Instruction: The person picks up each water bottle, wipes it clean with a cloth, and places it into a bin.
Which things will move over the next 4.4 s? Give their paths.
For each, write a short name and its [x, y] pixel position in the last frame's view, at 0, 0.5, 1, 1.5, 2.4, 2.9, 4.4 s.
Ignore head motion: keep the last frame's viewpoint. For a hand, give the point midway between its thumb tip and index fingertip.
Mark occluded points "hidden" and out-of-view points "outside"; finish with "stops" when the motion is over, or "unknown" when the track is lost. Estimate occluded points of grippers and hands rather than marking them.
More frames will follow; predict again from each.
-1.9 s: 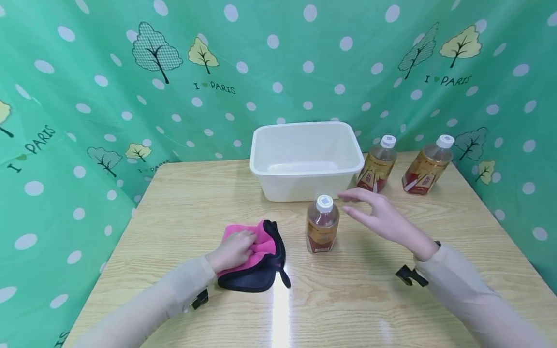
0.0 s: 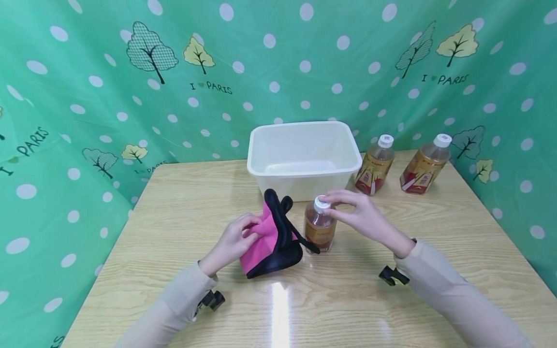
pink and black cloth: [272, 238] [281, 238] [288, 237] [294, 238] [297, 242] [293, 253] [297, 235]
left hand: [258, 232] [263, 231] [273, 229] [282, 227] [287, 231] [289, 243] [288, 225]

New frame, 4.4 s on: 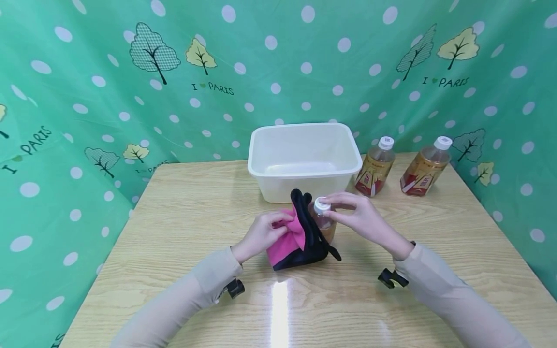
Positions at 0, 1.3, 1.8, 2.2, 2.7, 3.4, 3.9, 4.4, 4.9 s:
pink and black cloth: [297, 236] [292, 249] [294, 240] [296, 237] [297, 239] [294, 247] [293, 249] [288, 248] [285, 247]
left hand: [288, 226] [288, 239] [288, 230] [289, 227] [289, 228] [288, 236] [288, 238] [281, 238] [276, 237]

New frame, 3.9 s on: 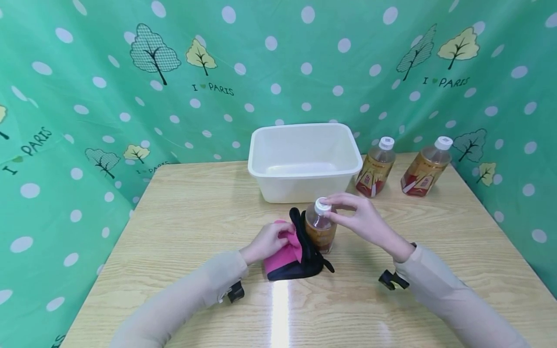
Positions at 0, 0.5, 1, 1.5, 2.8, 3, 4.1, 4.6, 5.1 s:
pink and black cloth: [293, 249] [289, 248] [285, 248] [283, 246] [283, 246] [283, 245] [297, 235] [299, 239] [296, 249]
left hand: [288, 239] [281, 239] [276, 238] [273, 236] [272, 235] [271, 235] [286, 222] [288, 227] [289, 238]

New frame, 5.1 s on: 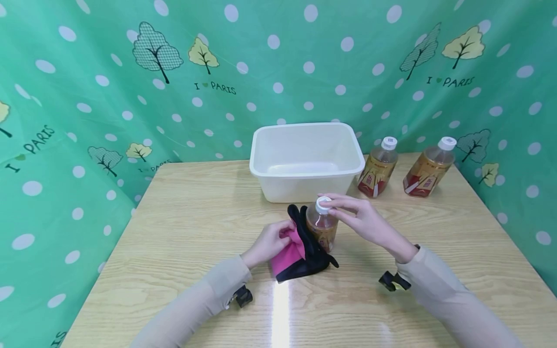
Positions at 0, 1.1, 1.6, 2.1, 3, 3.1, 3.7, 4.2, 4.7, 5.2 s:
pink and black cloth: [298, 248] [300, 239] [301, 242] [296, 246] [300, 236] [300, 234] [298, 240] [296, 245] stops
left hand: [290, 238] [290, 229] [290, 231] [288, 236] [288, 226] [288, 224] [289, 229] [289, 235] [288, 236] [284, 235]

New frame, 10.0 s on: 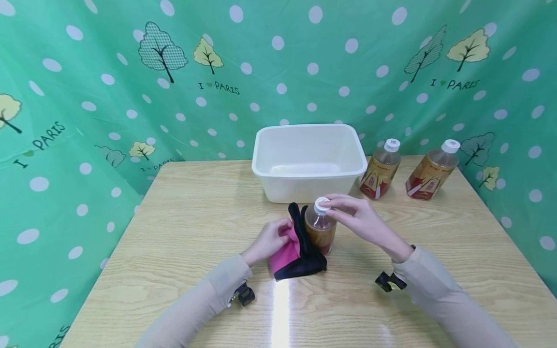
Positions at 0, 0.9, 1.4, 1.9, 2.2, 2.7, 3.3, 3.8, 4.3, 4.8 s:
pink and black cloth: [295, 247] [298, 234] [298, 240] [297, 248] [297, 248] [299, 236] [298, 241] [297, 246] [294, 248] [289, 247]
left hand: [288, 236] [287, 223] [289, 230] [288, 237] [288, 237] [288, 226] [288, 230] [288, 235] [287, 237] [279, 237]

